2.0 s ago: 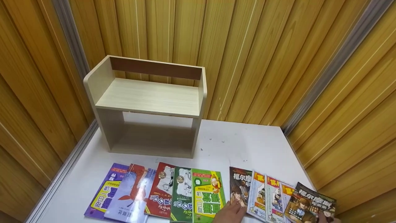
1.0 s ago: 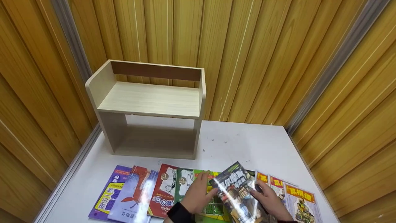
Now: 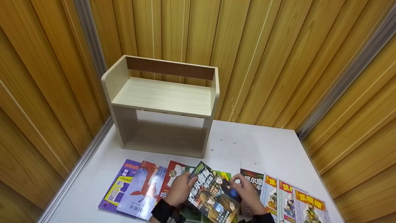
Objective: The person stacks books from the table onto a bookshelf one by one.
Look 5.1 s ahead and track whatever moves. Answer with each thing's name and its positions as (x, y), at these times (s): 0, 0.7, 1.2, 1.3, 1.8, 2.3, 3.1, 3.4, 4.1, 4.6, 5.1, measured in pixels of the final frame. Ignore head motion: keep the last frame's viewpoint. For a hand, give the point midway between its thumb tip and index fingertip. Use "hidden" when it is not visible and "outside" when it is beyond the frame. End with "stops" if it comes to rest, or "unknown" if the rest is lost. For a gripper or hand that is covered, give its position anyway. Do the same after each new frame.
dark Sherlock Holmes comic book: (213, 195) (192, 177) (182, 168) (180, 167) (174, 157) (173, 141) (170, 140) stops
left hand: (199, 180) (174, 173) (167, 169) (167, 167) (165, 163) (162, 148) (159, 143) (162, 142) (175, 164) (188, 181) (224, 190)
right hand: (233, 182) (212, 172) (204, 171) (201, 171) (193, 162) (190, 148) (188, 147) (185, 148) (189, 169) (208, 183) (257, 195)

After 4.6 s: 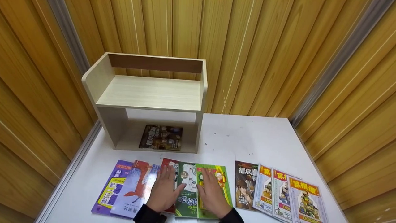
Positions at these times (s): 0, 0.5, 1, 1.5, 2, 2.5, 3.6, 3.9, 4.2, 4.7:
lavender book with orange title banner: (306, 202) (306, 202) (306, 202) (309, 204) (309, 205) (303, 201) (222, 199) (214, 189) (202, 177) (184, 163)
left hand: (182, 177) (219, 184) (263, 191) (272, 196) (267, 195) (262, 192) (216, 177) (202, 169) (186, 162) (161, 154)
right hand: (203, 177) (252, 185) (311, 205) outside outside (325, 214) (237, 186) (238, 172) (228, 168) (216, 164)

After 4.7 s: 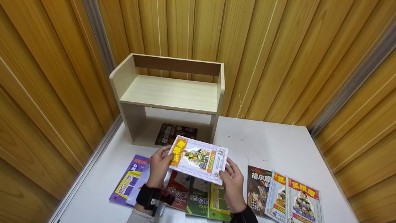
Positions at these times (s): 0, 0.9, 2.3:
lavender book with orange title banner: (198, 159) (188, 144) (178, 88)
left hand: (175, 152) (170, 148) (162, 92)
right hand: (229, 166) (213, 154) (202, 96)

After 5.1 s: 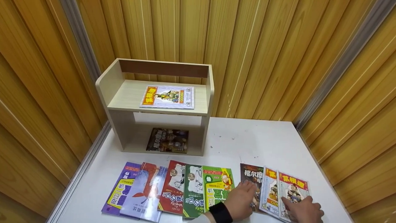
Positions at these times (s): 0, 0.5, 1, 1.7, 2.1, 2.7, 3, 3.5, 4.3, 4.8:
pale green book with pink title banner: (294, 198) (295, 200) (297, 198) (250, 198) (234, 194) (217, 180) (207, 176) (196, 170) (182, 152) (171, 123)
left hand: (256, 199) (262, 200) (261, 197) (239, 174) (224, 177) (198, 169) (188, 169) (175, 169) (164, 159) (151, 132)
right hand: (297, 204) (308, 211) (317, 209) (259, 188) (243, 183) (241, 171) (235, 174) (224, 177) (206, 162) (197, 135)

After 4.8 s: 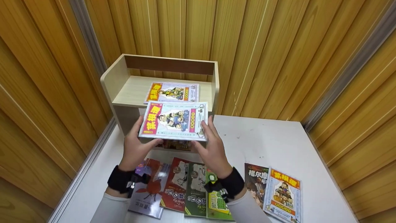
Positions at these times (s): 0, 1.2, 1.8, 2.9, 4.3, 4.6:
pale green book with pink title banner: (174, 120) (175, 95) stops
left hand: (154, 129) (151, 97) (161, 152) (209, 181) (252, 202) (256, 201)
right hand: (200, 133) (193, 109) (193, 157) (255, 186) (301, 208) (298, 199)

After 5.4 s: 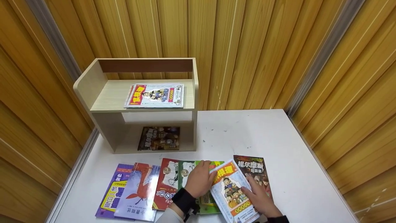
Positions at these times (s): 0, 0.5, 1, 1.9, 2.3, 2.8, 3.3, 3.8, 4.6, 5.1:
light blue book with orange title banner: (232, 193) (224, 195) (211, 181) (172, 157) (162, 145) (156, 122) (152, 95) stops
left hand: (217, 169) (216, 177) (197, 168) (147, 159) (140, 155) (134, 131) (134, 102) (127, 94) (151, 135) (188, 175)
right hand: (243, 184) (233, 187) (239, 172) (202, 164) (192, 154) (186, 131) (177, 100) (180, 100) (186, 142) (199, 176)

